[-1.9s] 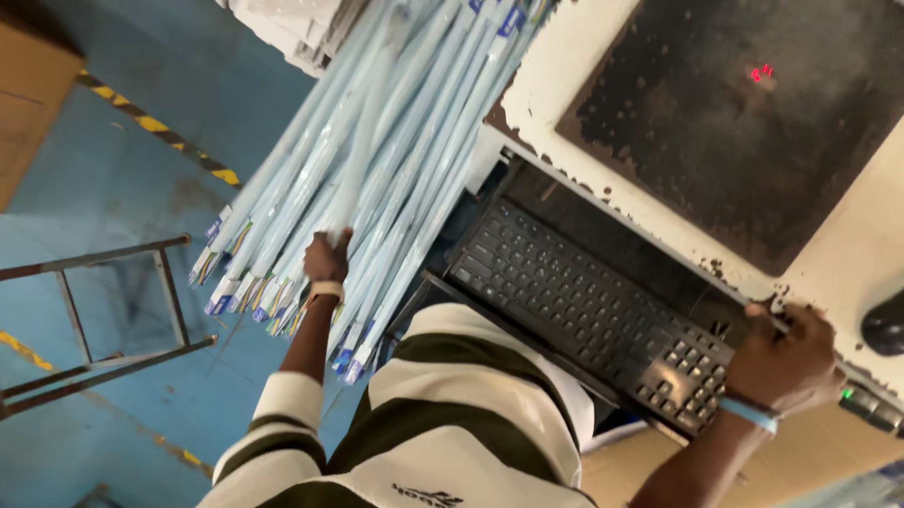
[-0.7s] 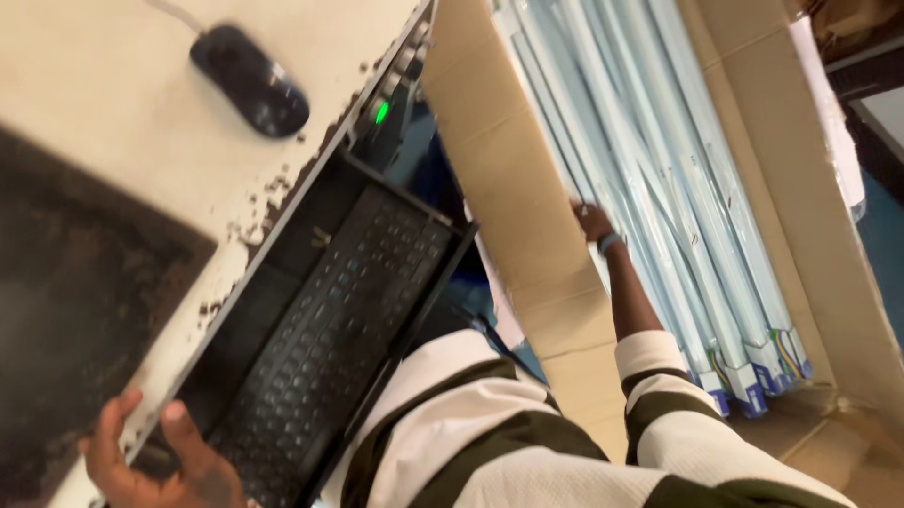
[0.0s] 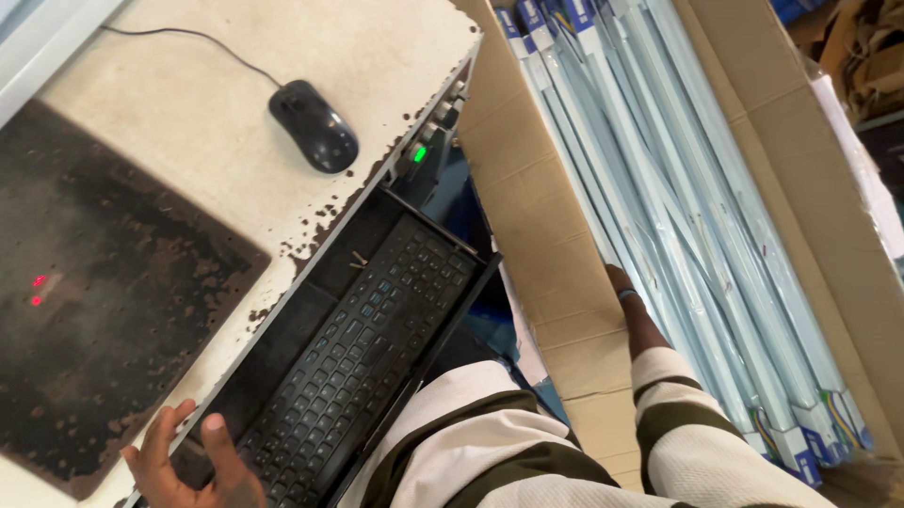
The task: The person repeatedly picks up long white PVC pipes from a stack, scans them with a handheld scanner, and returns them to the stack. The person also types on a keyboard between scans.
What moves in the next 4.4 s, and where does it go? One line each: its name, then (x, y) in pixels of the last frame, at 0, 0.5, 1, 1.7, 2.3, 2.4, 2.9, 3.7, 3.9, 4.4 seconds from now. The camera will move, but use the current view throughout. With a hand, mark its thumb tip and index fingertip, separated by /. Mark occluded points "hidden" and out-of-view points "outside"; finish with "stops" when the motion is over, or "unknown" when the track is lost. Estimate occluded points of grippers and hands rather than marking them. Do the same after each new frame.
long white wrapped tube with blue end labels: (612, 257) (758, 183) (698, 1) (223, 362) (78, 271) (73, 272) (78, 264) (85, 263) stops
left hand: (211, 417)/(182, 422) (216, 402)/(193, 399) (201, 454)/(180, 453) (266, 403)/(226, 391) (131, 274)/(65, 257) (133, 266)/(67, 250) (130, 265)/(63, 253) (136, 267)/(70, 252) stops
right hand: (586, 262)/(593, 259) (777, 154)/(730, 147) outside (341, 316)/(271, 280) (155, 216)/(105, 190) (156, 212)/(106, 183) (158, 218)/(108, 186) (352, 296)/(350, 278) (417, 340)/(414, 316) (408, 314)/(406, 290)

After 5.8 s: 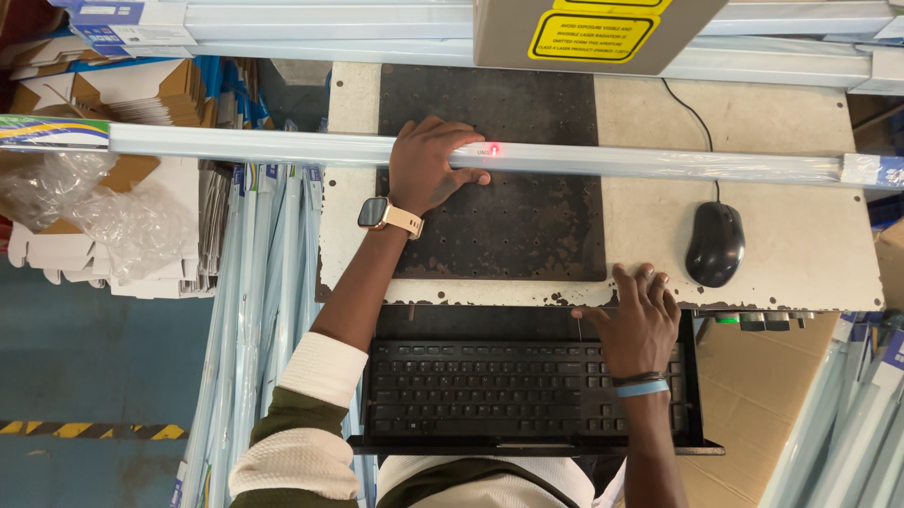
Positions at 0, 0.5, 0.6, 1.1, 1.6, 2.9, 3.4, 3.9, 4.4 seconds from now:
long white wrapped tube with blue end labels: (476, 155) (476, 155) (477, 154) (476, 154) (475, 155) outside (253, 434) hidden hidden
left hand: (489, 184)/(478, 143) (489, 183)/(477, 142) (489, 184)/(477, 142) (488, 183)/(477, 142) (488, 183)/(477, 142) (27, 343)/outside (264, 415)/(250, 439) (205, 324)/(163, 323) (484, 332)/(476, 299)
right hand: (575, 310)/(621, 266) (574, 310)/(620, 266) (575, 311)/(620, 267) (575, 310)/(621, 266) (577, 310)/(621, 266) (591, 288)/(639, 241) (626, 278)/(664, 243) (618, 293)/(662, 252) (692, 363)/(705, 355)

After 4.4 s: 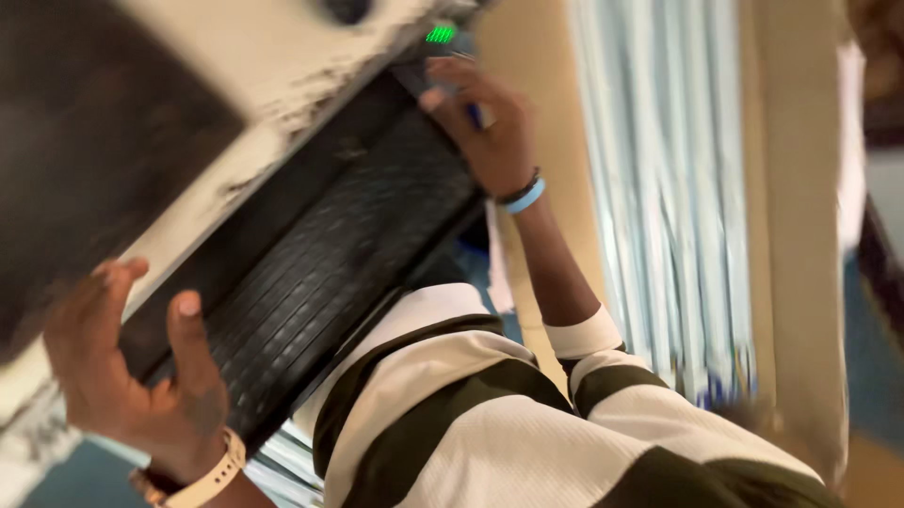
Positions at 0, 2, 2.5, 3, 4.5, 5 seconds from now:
long white wrapped tube with blue end labels: hidden hidden (136, 183) outside outside outside
left hand: (182, 305)/(128, 288) (298, 266)/(279, 247) (186, 196)/(105, 144) (14, 95)/outside (39, 103)/outside (47, 104)/outside

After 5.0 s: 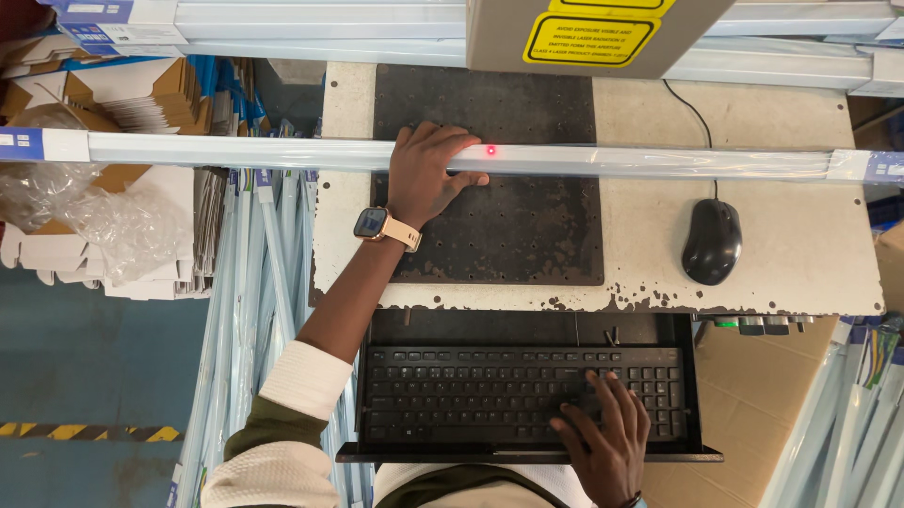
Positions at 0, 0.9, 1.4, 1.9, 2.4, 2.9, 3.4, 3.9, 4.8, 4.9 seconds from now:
long white wrapped tube with blue end labels: (460, 157) (462, 157) (465, 157) (466, 157) (464, 158) (464, 157) (463, 157) (462, 153) (66, 404) outside
right hand: (555, 423)/(569, 407) (555, 421)/(576, 396) (555, 420)/(576, 398) (555, 420)/(576, 398) (556, 420)/(576, 398) (558, 419)/(576, 398) (558, 418)/(576, 397) (556, 411)/(574, 390) (590, 261)/(621, 223) (592, 259)/(622, 219)

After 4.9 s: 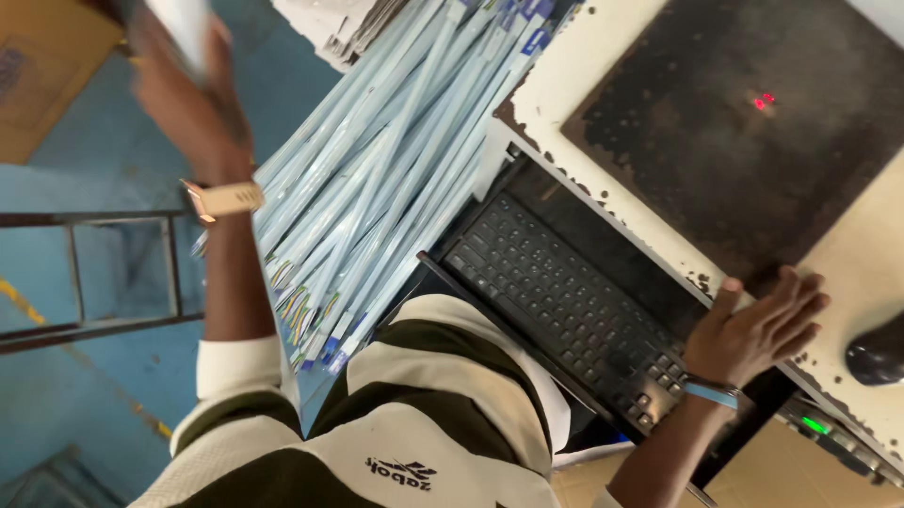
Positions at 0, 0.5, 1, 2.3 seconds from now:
long white wrapped tube with blue end labels: (186, 40) (336, 157) hidden hidden
left hand: (222, 42)/(179, 36) (355, 135)/(321, 113) (521, 86)/(544, 70) (504, 106)/(519, 120)
right hand: (732, 279)/(789, 269) (735, 281)/(792, 271) (728, 278)/(787, 266) (554, 505)/outside

